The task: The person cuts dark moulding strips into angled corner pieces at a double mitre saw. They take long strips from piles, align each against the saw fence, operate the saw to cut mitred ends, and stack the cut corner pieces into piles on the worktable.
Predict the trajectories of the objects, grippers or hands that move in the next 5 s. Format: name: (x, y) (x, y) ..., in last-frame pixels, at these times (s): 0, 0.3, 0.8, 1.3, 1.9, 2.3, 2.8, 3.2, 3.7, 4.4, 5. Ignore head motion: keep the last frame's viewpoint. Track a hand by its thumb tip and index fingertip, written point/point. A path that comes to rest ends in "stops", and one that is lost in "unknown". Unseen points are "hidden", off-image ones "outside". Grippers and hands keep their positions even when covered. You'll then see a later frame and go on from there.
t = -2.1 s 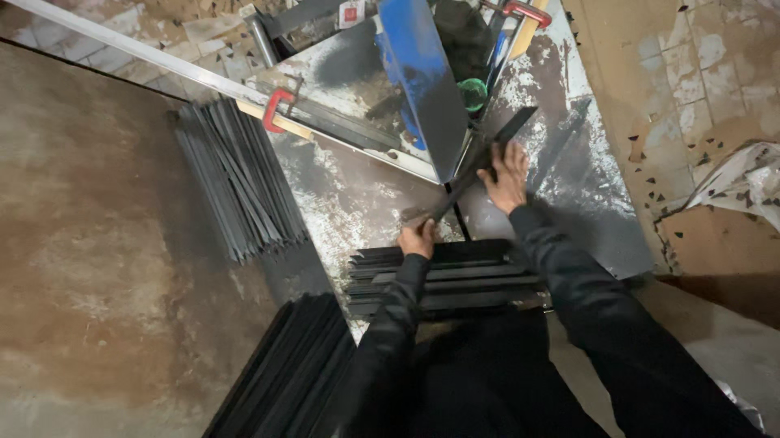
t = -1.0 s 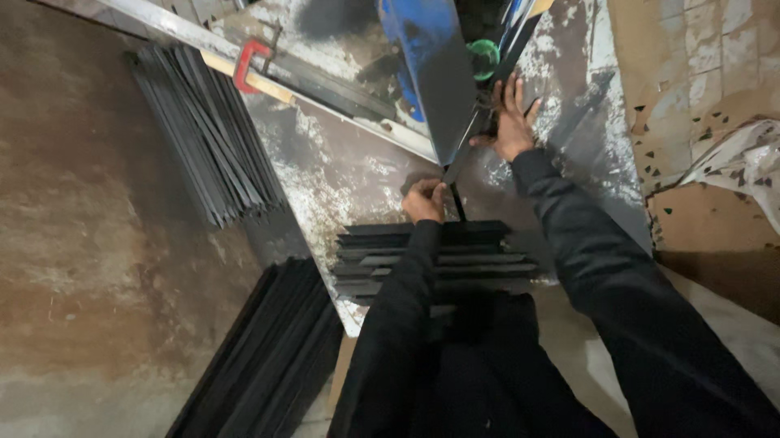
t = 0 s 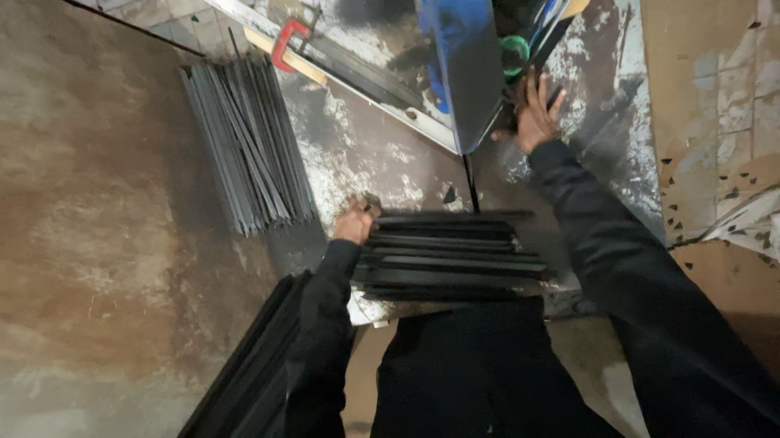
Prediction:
dark moulding strip: (518, 85) (527, 132) (594, 198) stops
dark moulding strip: (448, 217) (441, 276) (497, 219) (527, 172) (521, 129) (518, 99) (551, 192) (577, 201) stops
dark moulding strip: hidden hidden hidden hidden hidden (439, 230) (452, 276) (490, 223) (517, 179) (524, 170) (523, 156)
left hand: (379, 220)/(381, 205) (370, 285)/(369, 273) (433, 281)/(443, 263) (474, 249)/(479, 234) (391, 301)/(385, 302) (371, 245)/(367, 219) (385, 284)/(382, 270) (421, 286)/(432, 260) (462, 248)/(473, 226) (479, 242)/(483, 230) (392, 310)/(388, 304)
right hand: (481, 139)/(519, 66) (491, 174)/(519, 127) (538, 223)/(562, 194) (503, 183)/(533, 143) (505, 145)/(536, 101) (495, 116)/(526, 66) (520, 225)/(536, 184) (541, 224)/(549, 216) (501, 189)/(525, 154) (496, 200)/(519, 151) (493, 186)/(521, 146)

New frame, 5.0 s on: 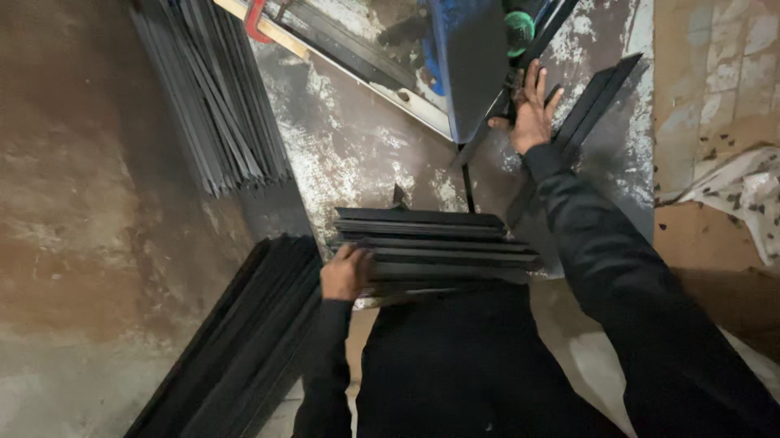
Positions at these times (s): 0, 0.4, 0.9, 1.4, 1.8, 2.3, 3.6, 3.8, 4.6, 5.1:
dark moulding strip: (512, 85) (512, 10) (529, 100) (563, 139) (568, 130) (568, 130) hidden hidden hidden hidden
dark moulding strip: hidden (415, 170) (426, 217) (458, 175) (493, 138) (519, 92) (513, 68) (523, 122) (545, 134) hidden
dark moulding strip: hidden hidden hidden hidden hidden hidden (419, 209) (415, 227) (489, 125) (509, 94)
left hand: (369, 256)/(364, 250) (345, 191)/(332, 162) (358, 224)/(358, 198) (380, 237)/(384, 220) (442, 213)/(452, 189) (465, 175)/(472, 162) (347, 212)/(353, 191) (337, 235)/(342, 219) (443, 177)/(441, 177) (453, 162)/(444, 163)
right hand: (478, 120)/(511, 73) (466, 63)/(508, 14) (490, 147)/(510, 99) (555, 157)/(564, 137) (480, 140)/(516, 97) (488, 122)/(545, 37) (481, 113)/(510, 35) (500, 155)/(508, 106) (472, 134)/(511, 87) (483, 107)/(523, 45)

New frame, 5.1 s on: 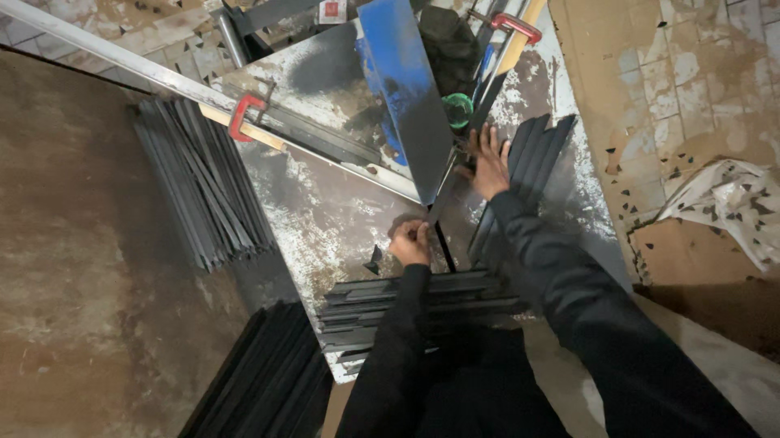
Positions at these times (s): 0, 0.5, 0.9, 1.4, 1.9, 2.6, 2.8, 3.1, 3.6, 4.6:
dark moulding strip: (463, 152) (464, 136) (449, 78) (470, 147) (496, 194) (500, 185) hidden hidden hidden hidden
dark moulding strip: hidden hidden hidden (411, 272) (413, 294) (453, 186) (464, 165) (466, 159) (470, 153) (456, 104)
left hand: (425, 216)/(417, 218) (368, 306)/(365, 306) (329, 297)/(322, 290) (342, 283)/(341, 261) (331, 309)/(331, 298) (419, 258)/(426, 239) (423, 242)/(431, 215) (424, 244)/(431, 217) (437, 256)/(442, 238) (328, 293)/(325, 266)
right hand: (443, 165)/(467, 112) (441, 167)/(468, 108) (420, 118)/(449, 52) (449, 191)/(462, 135) (498, 209)/(504, 169) (445, 200)/(463, 160) (446, 196)/(473, 148) (443, 189)/(461, 145) (444, 181)/(470, 124) (426, 150)/(450, 89)

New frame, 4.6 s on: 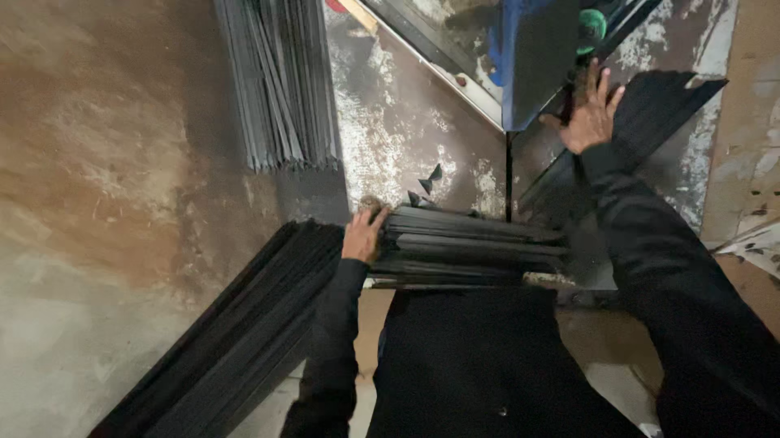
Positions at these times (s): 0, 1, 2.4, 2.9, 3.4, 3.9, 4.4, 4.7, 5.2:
dark moulding strip: (585, 71) (605, 163) (605, 163) (605, 163) (605, 163) hidden hidden hidden hidden
dark moulding strip: (463, 219) (465, 226) (560, 136) (568, 136) (576, 186) (600, 275) hidden hidden hidden
dark moulding strip: hidden hidden hidden (442, 314) (454, 347) (456, 362) (573, 269) (579, 234) (577, 227)
left hand: (379, 227)/(383, 202) (394, 244)/(399, 242) (372, 276)/(369, 274) (383, 323)/(374, 306) (394, 346)/(394, 339) (392, 408)/(391, 397) (507, 313)/(505, 304) (512, 288)/(508, 285) (514, 288)/(510, 282)
right hand: (529, 113)/(579, 51) (620, 184)/(642, 164) (530, 150)/(582, 95) (528, 151)/(587, 96) (527, 211)/(581, 154) (564, 299)/(587, 259) (602, 286)/(598, 257) (576, 228)/(629, 208) (562, 236)/(586, 211)

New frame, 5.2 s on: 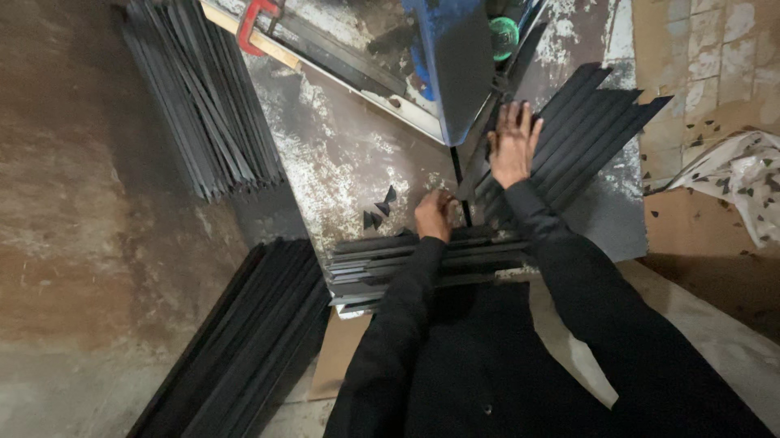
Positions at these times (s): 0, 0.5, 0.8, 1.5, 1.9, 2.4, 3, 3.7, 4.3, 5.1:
dark moulding strip: (500, 112) (495, 100) (499, 95) (491, 84) (494, 24) (511, 96) (534, 123) hidden hidden hidden
dark moulding strip: hidden hidden hidden hidden hidden (413, 227) (420, 230) (479, 120) (495, 92) (480, 30)
left hand: (453, 193)/(448, 188) (449, 164)/(441, 166) (452, 156)/(445, 157) (376, 290)/(371, 289) (355, 272)/(347, 268) (341, 230)/(345, 214) (351, 242)/(351, 231) (432, 169)/(432, 169) (448, 153)/(441, 152) (333, 275)/(328, 274)
right hand: (484, 120)/(501, 86) (470, 122)/(497, 67) (468, 115)/(503, 43) (457, 126)/(497, 45) (455, 74)/(501, 20) (500, 105)/(484, 91) (573, 143)/(555, 138) (464, 125)/(482, 89) (465, 117)/(504, 44) (450, 69)/outside

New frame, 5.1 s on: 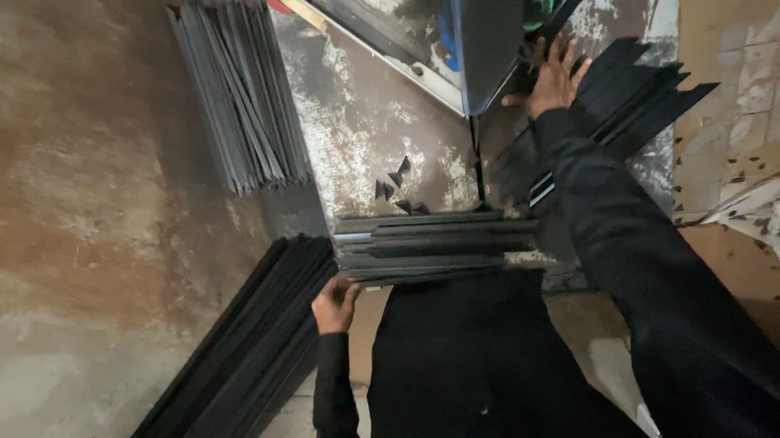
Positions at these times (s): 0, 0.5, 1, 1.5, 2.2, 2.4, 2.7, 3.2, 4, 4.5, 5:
dark moulding strip: (526, 63) (543, 104) (533, 130) (576, 166) (575, 162) hidden hidden hidden hidden hidden hidden
dark moulding strip: hidden (436, 249) (430, 273) (426, 267) (514, 160) (523, 146) (529, 136) (536, 121) (523, 79) (535, 132) (577, 166)
left hand: (353, 288)/(348, 285) (357, 250)/(365, 234) (363, 290)/(362, 288) (355, 316)/(356, 310) (465, 205)/(465, 204) (466, 196)/(458, 192) (472, 196)/(466, 192) (459, 206)/(453, 203) (369, 290)/(364, 289) (378, 318)/(378, 301) (360, 321)/(361, 307)
right hand: (491, 98)/(541, 16) (523, 94)/(579, 54) (533, 119)/(571, 100) (570, 158)/(599, 140) (496, 168)/(522, 129) (504, 148)/(533, 105) (508, 135)/(540, 92) (498, 159)/(555, 76) (495, 93)/(550, 9) (533, 112)/(567, 81) (592, 137)/(610, 134)

